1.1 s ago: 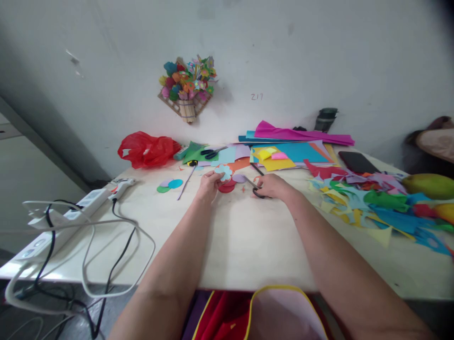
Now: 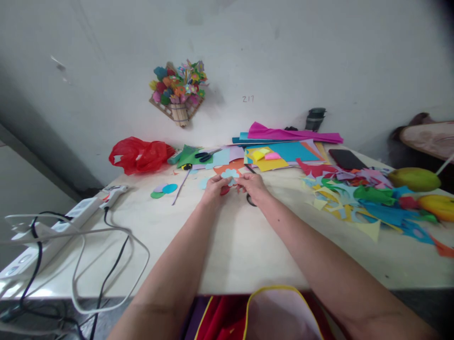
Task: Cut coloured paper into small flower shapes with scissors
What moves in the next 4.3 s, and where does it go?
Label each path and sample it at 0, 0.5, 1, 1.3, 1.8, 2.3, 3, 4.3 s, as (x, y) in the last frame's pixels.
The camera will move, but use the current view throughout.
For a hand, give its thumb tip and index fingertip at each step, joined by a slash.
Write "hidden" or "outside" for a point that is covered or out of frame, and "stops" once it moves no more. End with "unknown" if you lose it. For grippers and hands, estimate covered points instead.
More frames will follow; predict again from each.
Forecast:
light blue paper flower: (230, 178) (229, 181) (223, 177) (222, 177) (221, 176) (229, 183) (231, 183) (220, 175)
black-handled scissors: (249, 196) (249, 196) (248, 191) (249, 189) (249, 171) (238, 167) (239, 167) (249, 178)
left hand: (232, 178)/(229, 178) (232, 181)/(228, 182) (226, 176)/(223, 177) (225, 176)/(223, 175) (223, 175)/(221, 173) (232, 181)/(231, 177) (234, 183)/(232, 180) (221, 174)/(219, 171)
right hand: (234, 179)/(237, 182) (232, 182)/(235, 185) (258, 196)/(253, 191) (258, 194)/(251, 191) (245, 181)/(247, 172) (238, 177)/(238, 166) (239, 177)/(237, 164) (248, 181)/(248, 185)

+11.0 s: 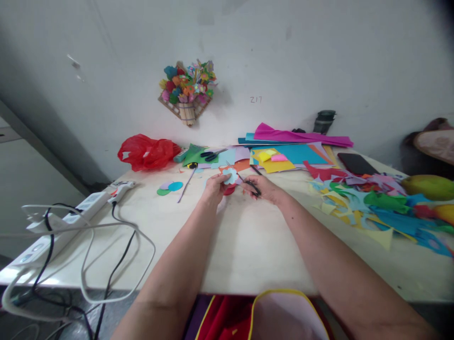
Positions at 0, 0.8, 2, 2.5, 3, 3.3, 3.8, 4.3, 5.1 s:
light blue paper flower: (231, 176) (231, 178) (228, 179) (227, 181) (226, 181) (227, 180) (235, 184) (238, 187) (236, 183)
black-handled scissors: (245, 182) (245, 182) (246, 183) (247, 184) (248, 183) (255, 182) (255, 189) (256, 194) (256, 194)
left hand: (232, 174)/(228, 172) (233, 176)/(230, 175) (230, 179)/(229, 176) (229, 180)/(229, 177) (228, 180)/(228, 177) (229, 179)/(227, 179) (236, 183)/(231, 185) (241, 188)/(238, 189) (241, 186)/(236, 186)
right hand: (238, 186)/(243, 187) (238, 185)/(244, 187) (239, 188)/(244, 189) (240, 189)/(245, 189) (243, 188)/(247, 189) (248, 188)/(253, 186) (256, 194)/(257, 190) (244, 181)/(247, 185) (243, 185)/(246, 183)

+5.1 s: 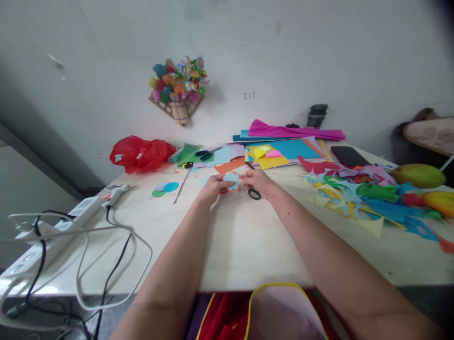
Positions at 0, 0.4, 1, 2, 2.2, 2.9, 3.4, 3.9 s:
light blue paper flower: (231, 180) (232, 180) (224, 175) (219, 171) stops
black-handled scissors: (251, 191) (251, 191) (250, 186) (241, 176) (237, 178) (233, 178) stops
left hand: (236, 183)/(232, 184) (236, 182)/(232, 181) (229, 175)/(225, 176) (222, 170)/(218, 172) stops
right hand: (238, 182)/(241, 181) (237, 183)/(241, 182) (255, 190)/(252, 184) (233, 181)/(236, 179) (228, 180)/(233, 183) (223, 181)/(230, 185) stops

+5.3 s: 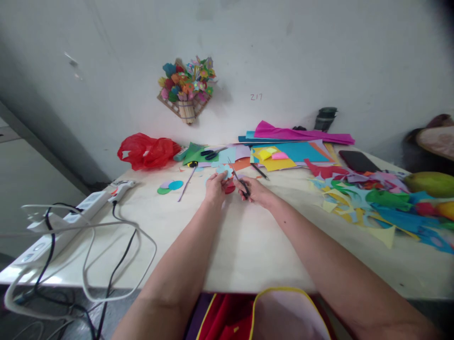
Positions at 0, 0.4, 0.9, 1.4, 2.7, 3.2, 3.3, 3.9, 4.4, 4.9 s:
black-handled scissors: (239, 180) (240, 179) (241, 181) (243, 182) (249, 182) stops
right hand: (230, 183)/(236, 187) (231, 184)/(238, 188) (232, 185)/(240, 189) (235, 186)/(241, 189) (242, 186)/(245, 191) (241, 187)/(246, 191) (242, 187)/(246, 190) (245, 190)/(246, 190) (245, 190)/(246, 189) (244, 189)/(245, 186)

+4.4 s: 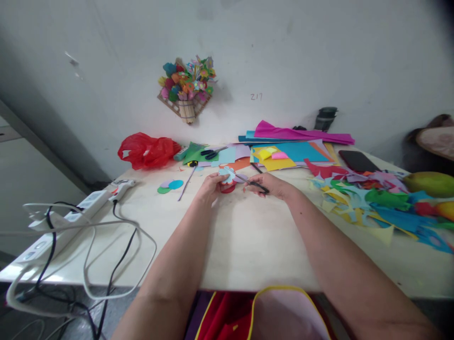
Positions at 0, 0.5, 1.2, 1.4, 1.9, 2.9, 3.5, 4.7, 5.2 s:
right hand: (244, 190)/(246, 189) (244, 189)/(244, 186) (247, 185)/(247, 189) (247, 186)/(247, 190) (247, 189)/(246, 190) (242, 184)/(244, 187) (238, 181)/(243, 186) (236, 184)/(243, 186) (236, 187)/(242, 186)

